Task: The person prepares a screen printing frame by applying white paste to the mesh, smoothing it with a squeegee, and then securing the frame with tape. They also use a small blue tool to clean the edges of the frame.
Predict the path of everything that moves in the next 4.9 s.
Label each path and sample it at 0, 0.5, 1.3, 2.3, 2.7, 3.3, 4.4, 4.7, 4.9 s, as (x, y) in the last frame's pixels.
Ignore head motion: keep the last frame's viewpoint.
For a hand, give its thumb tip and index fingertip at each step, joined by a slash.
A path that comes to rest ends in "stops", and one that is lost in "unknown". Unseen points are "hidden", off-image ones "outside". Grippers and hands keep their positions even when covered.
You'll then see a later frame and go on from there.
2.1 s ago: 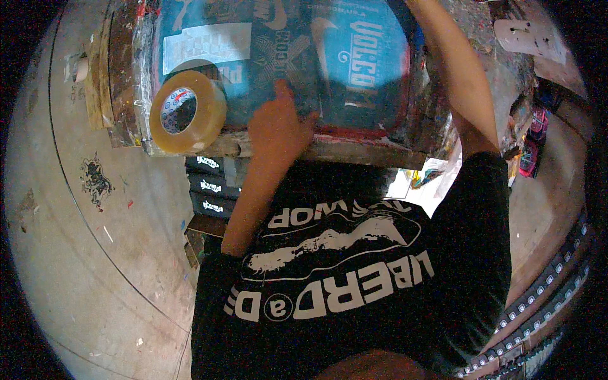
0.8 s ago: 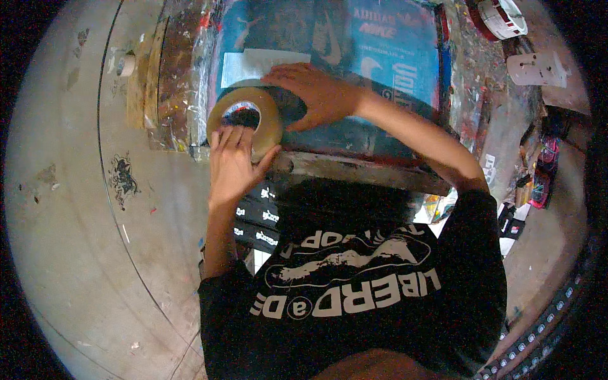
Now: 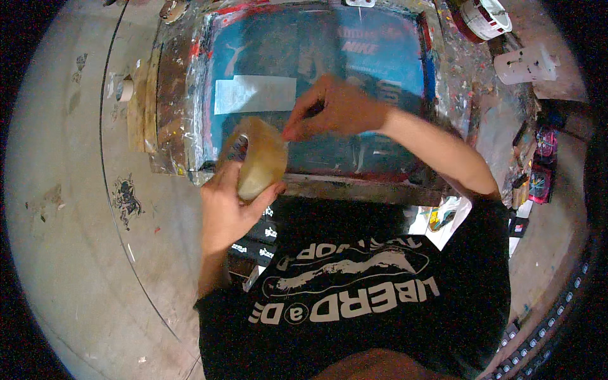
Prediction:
roll of clear packing tape: (253, 159) (191, 177) (159, 263) (222, 148) stops
strip of clear tape: hidden hidden (435, 179) (348, 85) (335, 92) (335, 103) (331, 93) (322, 109) hidden
left hand: (275, 184)/(251, 174) (220, 204)/(194, 177) (222, 343)/(207, 336) (364, 135)/(349, 82) (334, 154)/(332, 149) (337, 160)/(326, 156) (326, 163)/(309, 144) (357, 192)/(345, 179) (339, 182)/(324, 166)
right hand: (291, 134)/(295, 132) (445, 48)/(448, 55) (484, 159)/(489, 156) (398, 19)/(347, 8) (348, 36)/(340, 35) (342, 54)/(338, 49) (338, 48)/(340, 35) (348, 81)/(333, 59) (304, 110)/(287, 78)

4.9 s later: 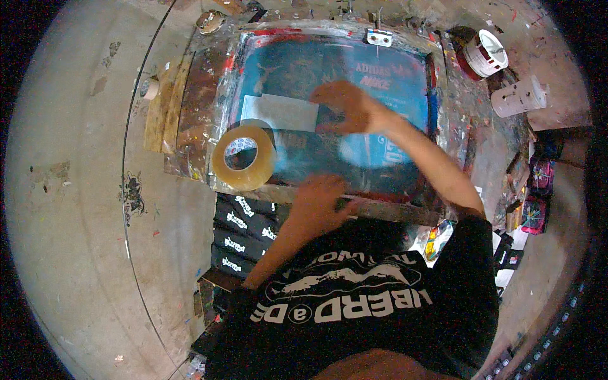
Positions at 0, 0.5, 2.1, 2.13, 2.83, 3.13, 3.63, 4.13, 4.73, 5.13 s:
roll of clear packing tape: (243, 157) (252, 159) (217, 189) (225, 174) (244, 151) stops
strip of clear tape: hidden hidden (476, 192) (484, 182) (474, 131) (436, 151) (422, 148) (416, 150) stops
left hand: (350, 198)/(337, 183) (278, 178)/(253, 165) (243, 216)/(248, 211) (250, 198)/(256, 193) (431, 172)/(435, 146) (400, 108)/(398, 107) (420, 102)/(419, 99) (418, 106)/(424, 96) stops
right hand: (324, 131)/(312, 101) (295, 151)/(296, 148) (503, 178)/(504, 174) (510, 173)/(511, 169) (509, 126)/(508, 114) (473, 201)/(472, 194) (418, 200)/(423, 195) (413, 200)/(431, 198) (409, 199)/(430, 195) (408, 198)/(429, 192)

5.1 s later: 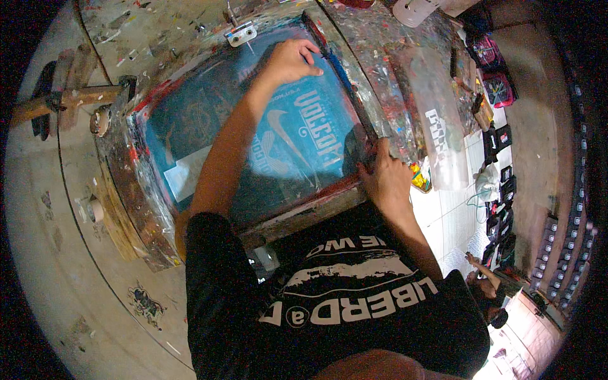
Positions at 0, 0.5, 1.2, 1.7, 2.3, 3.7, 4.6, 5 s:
roll of clear packing tape: (182, 234) (182, 234) (182, 234) (201, 239) (236, 296) (195, 256) (217, 248) (217, 248)
strip of clear tape: hidden hidden hidden hidden (222, 208) (467, 121) (389, 120) (369, 112)
left hand: (321, 74)/(318, 54) (329, 66)/(316, 47) (324, 77)/(309, 54) (227, 256)/(196, 241) (221, 292)/(222, 283) (229, 267)/(220, 264) (316, 108)/(314, 102) (335, 61)/(334, 55)
right hand: (365, 166)/(382, 147) (373, 151)/(369, 141) (356, 174)/(365, 167) (241, 225)/(214, 196) (227, 148)/(229, 148) (508, 97)/(503, 93) (459, 138)/(456, 131) (402, 163)/(402, 159)

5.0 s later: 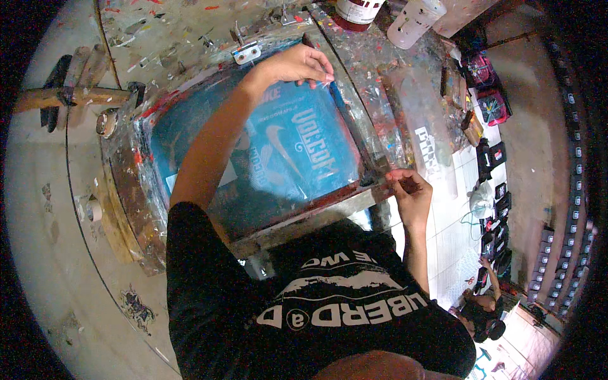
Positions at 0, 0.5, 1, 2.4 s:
strip of clear tape: (361, 129) (350, 126) (346, 124) (347, 117)
left hand: (330, 82)/(330, 76) (315, 74)/(319, 65) (316, 72)/(317, 58) (324, 78)/(314, 52)
right hand: (392, 178)/(392, 174) (382, 182)/(384, 176) (373, 177)/(386, 171) (367, 174)/(387, 148)

